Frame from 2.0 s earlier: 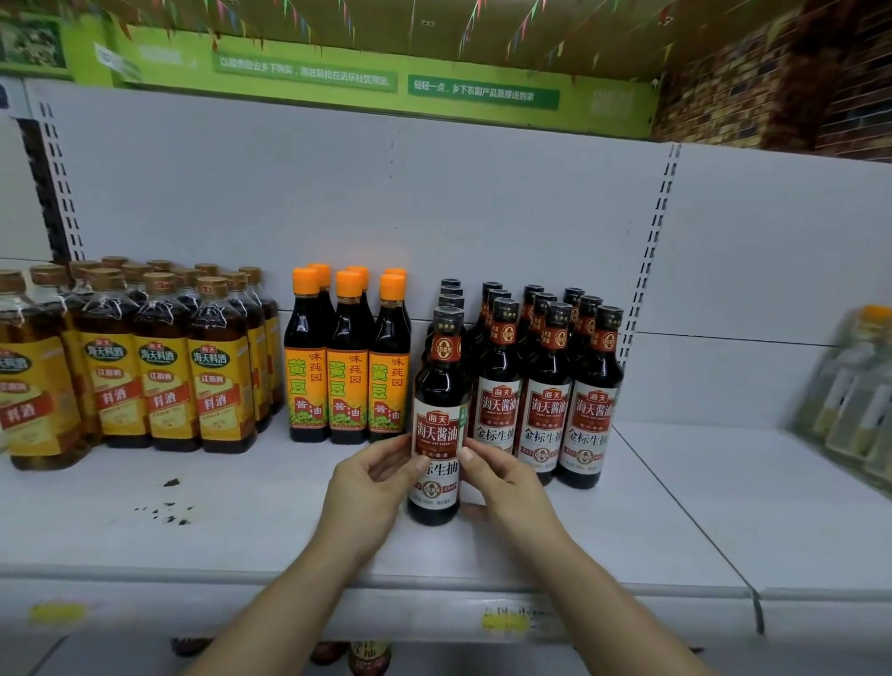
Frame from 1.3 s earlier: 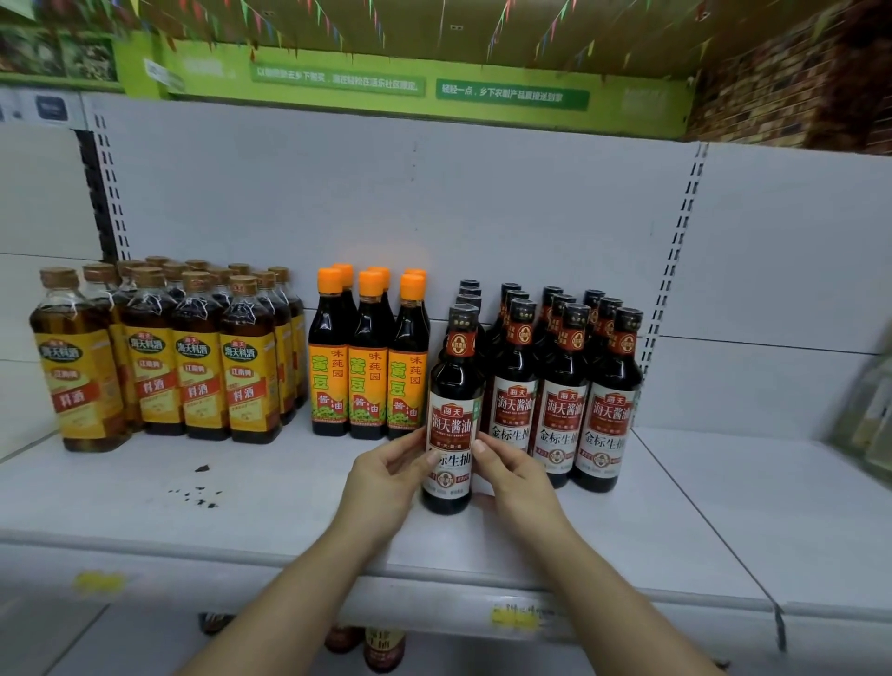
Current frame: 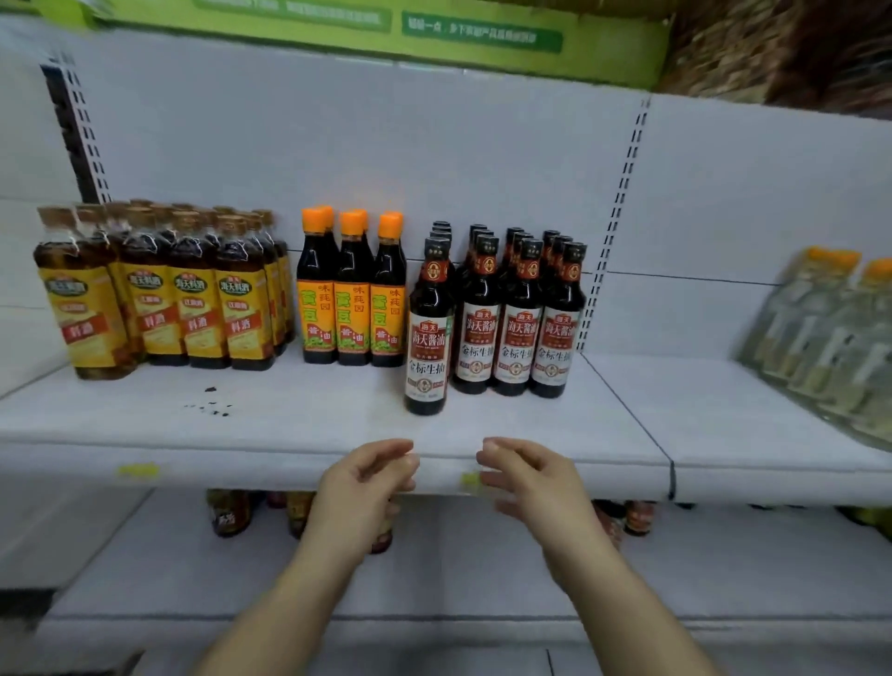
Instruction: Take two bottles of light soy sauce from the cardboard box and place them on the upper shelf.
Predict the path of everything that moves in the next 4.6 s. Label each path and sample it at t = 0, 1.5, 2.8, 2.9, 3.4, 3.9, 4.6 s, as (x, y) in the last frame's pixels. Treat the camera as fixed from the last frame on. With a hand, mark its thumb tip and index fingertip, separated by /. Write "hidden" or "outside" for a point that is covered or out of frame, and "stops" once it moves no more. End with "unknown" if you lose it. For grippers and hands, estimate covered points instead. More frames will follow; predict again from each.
left hand: (412, 459)/(415, 447) outside outside outside outside outside outside
right hand: (486, 446)/(482, 446) outside outside outside outside outside outside

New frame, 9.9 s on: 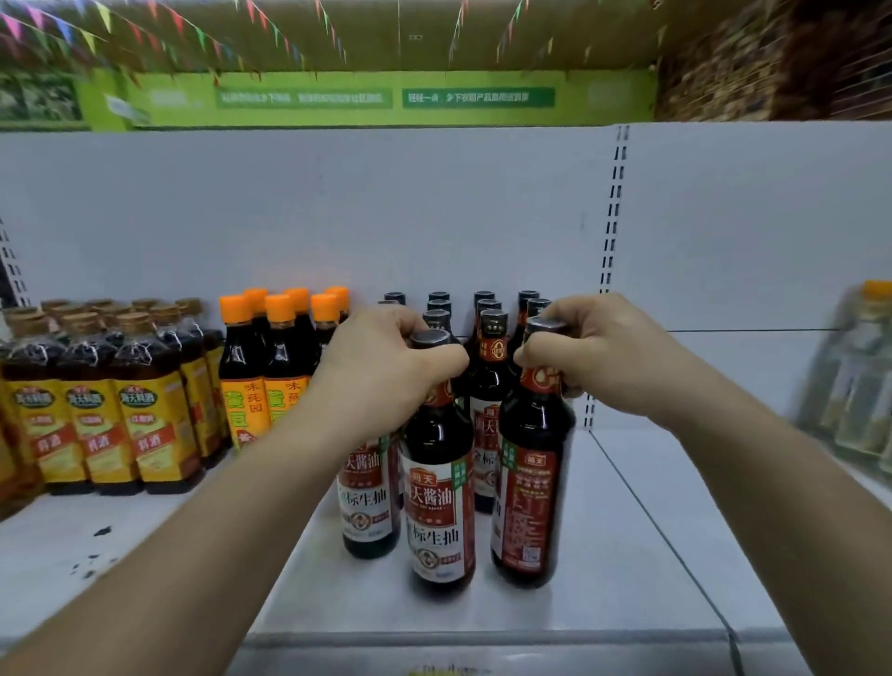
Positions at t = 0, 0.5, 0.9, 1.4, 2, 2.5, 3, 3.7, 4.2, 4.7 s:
light soy sauce bottle with black cap: (439, 467) (440, 464) (441, 461) (442, 456) (444, 454) (440, 449) (436, 446) (436, 438) stops
light soy sauce bottle with black cap: (532, 457) (509, 458) (509, 458) (511, 456) (512, 450) (504, 445) (497, 440) stops
left hand: (460, 349)/(435, 361) (465, 355)/(436, 362) (454, 390)/(418, 352) (463, 542)/(410, 490) (469, 539)/(415, 524) (469, 531)/(414, 530) (462, 524)/(410, 526) (453, 516)/(409, 519) (455, 513)/(412, 518) (426, 517)/(403, 548)
right hand: (512, 354)/(528, 359) (490, 362)/(501, 368) (493, 389)/(504, 377) (476, 508)/(534, 458) (497, 529)/(521, 464) (495, 527)/(506, 472) (503, 517)/(509, 473) (489, 518)/(505, 469) (488, 515)/(506, 467) (500, 508)/(525, 487)

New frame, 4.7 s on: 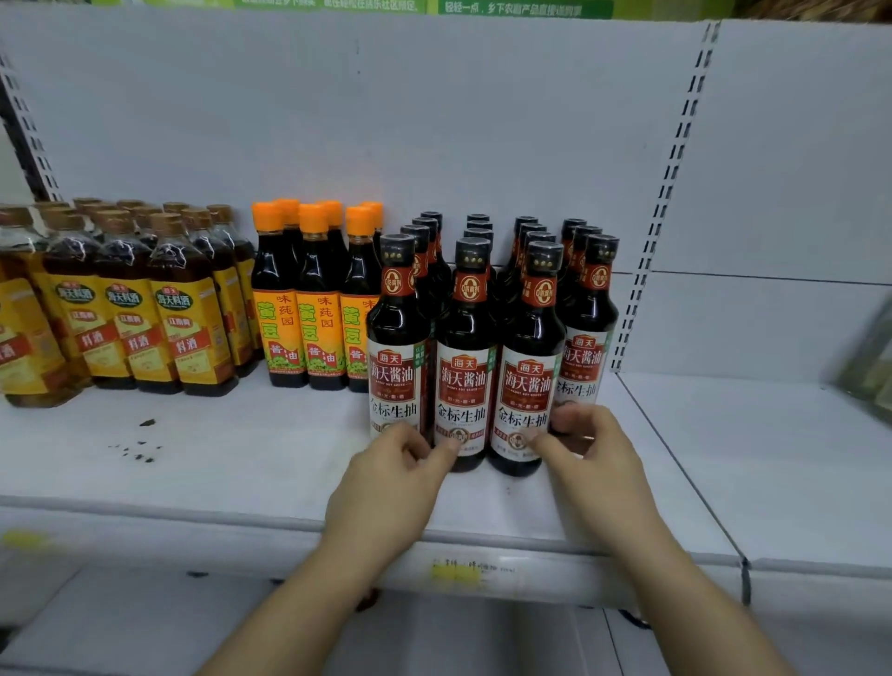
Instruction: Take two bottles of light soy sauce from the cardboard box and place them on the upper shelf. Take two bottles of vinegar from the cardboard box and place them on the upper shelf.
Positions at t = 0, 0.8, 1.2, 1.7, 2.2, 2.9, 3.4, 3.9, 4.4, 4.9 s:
left hand: (455, 431)/(431, 458) (323, 623)/(310, 604) outside outside unknown
right hand: (528, 430)/(553, 413) (458, 642)/(481, 647) outside unknown

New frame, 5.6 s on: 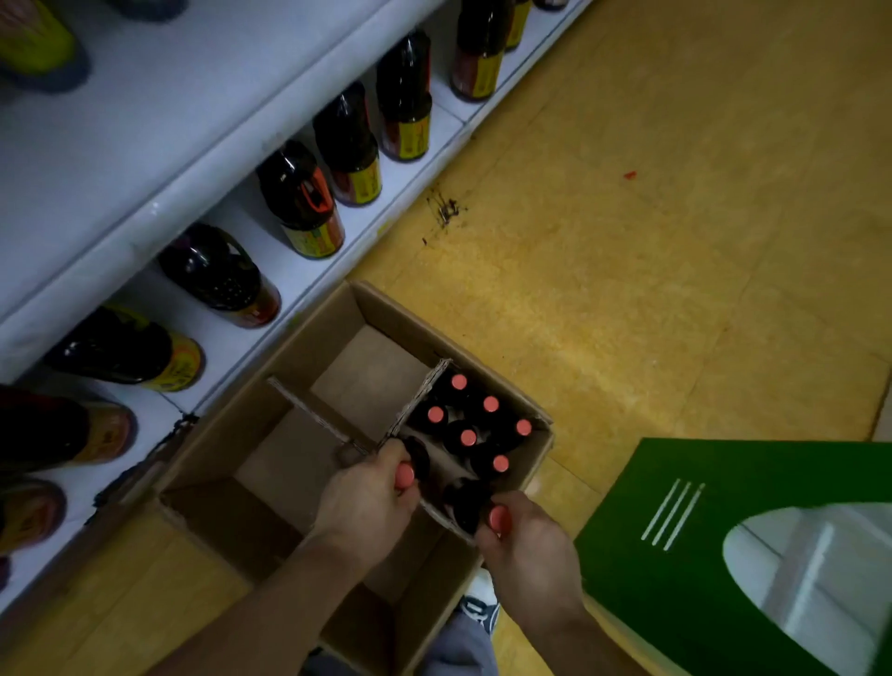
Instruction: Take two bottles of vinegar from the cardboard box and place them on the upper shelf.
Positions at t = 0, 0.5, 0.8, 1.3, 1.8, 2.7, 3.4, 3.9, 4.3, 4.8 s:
dark vinegar bottle with red cap: (410, 467) (360, 657) hidden hidden hidden hidden hidden hidden hidden hidden
dark vinegar bottle with red cap: (478, 507) (537, 549) hidden hidden hidden hidden hidden hidden hidden hidden
left hand: (415, 478)/(409, 464) (413, 537)/(385, 515) unknown
right hand: (482, 522)/(489, 501) (544, 582)/(556, 548) unknown

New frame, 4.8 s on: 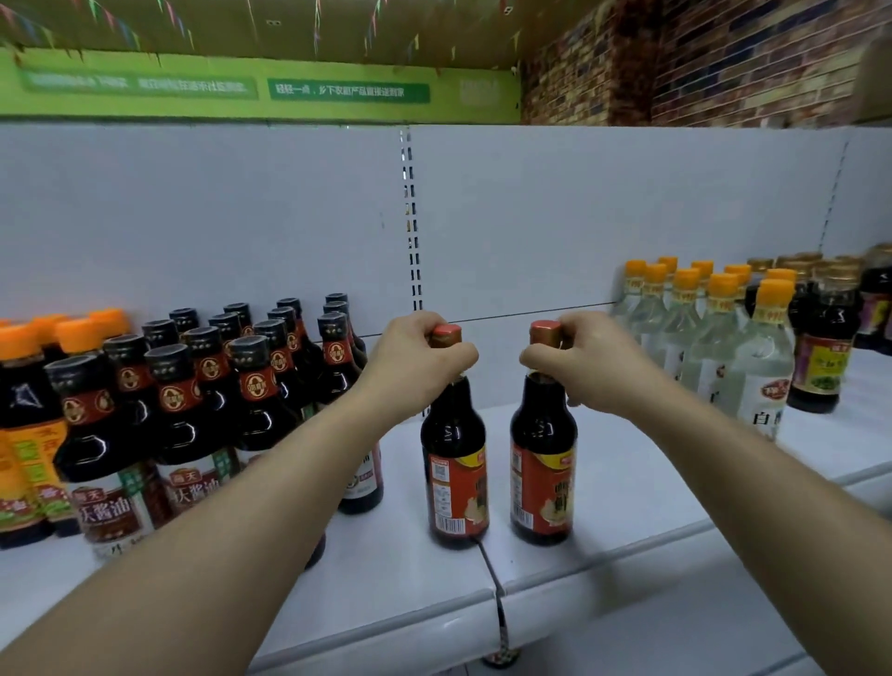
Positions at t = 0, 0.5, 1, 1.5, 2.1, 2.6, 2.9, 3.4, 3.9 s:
dark vinegar bottle with red cap: (454, 446) (452, 445) (453, 441) (455, 425) (451, 402) (454, 383) (450, 376) (445, 370) (443, 366)
dark vinegar bottle with red cap: (544, 443) (541, 442) (539, 437) (524, 417) (509, 394) (498, 377) (494, 369) (486, 364) (483, 360)
left hand: (467, 352)/(455, 356) (472, 408)/(423, 375) (490, 506)/(444, 470) (479, 486)/(449, 450) (466, 457)/(442, 429) (465, 432)/(445, 409) (461, 423)/(440, 403) (458, 412)/(440, 396) (449, 406)/(428, 391)
right hand: (530, 352)/(550, 366) (530, 416)/(552, 387) (526, 490)/(544, 438) (510, 463)/(530, 419) (494, 441)/(521, 403) (484, 427)/(511, 387) (479, 418)/(506, 382) (470, 411)/(499, 378) (469, 405)/(496, 377)

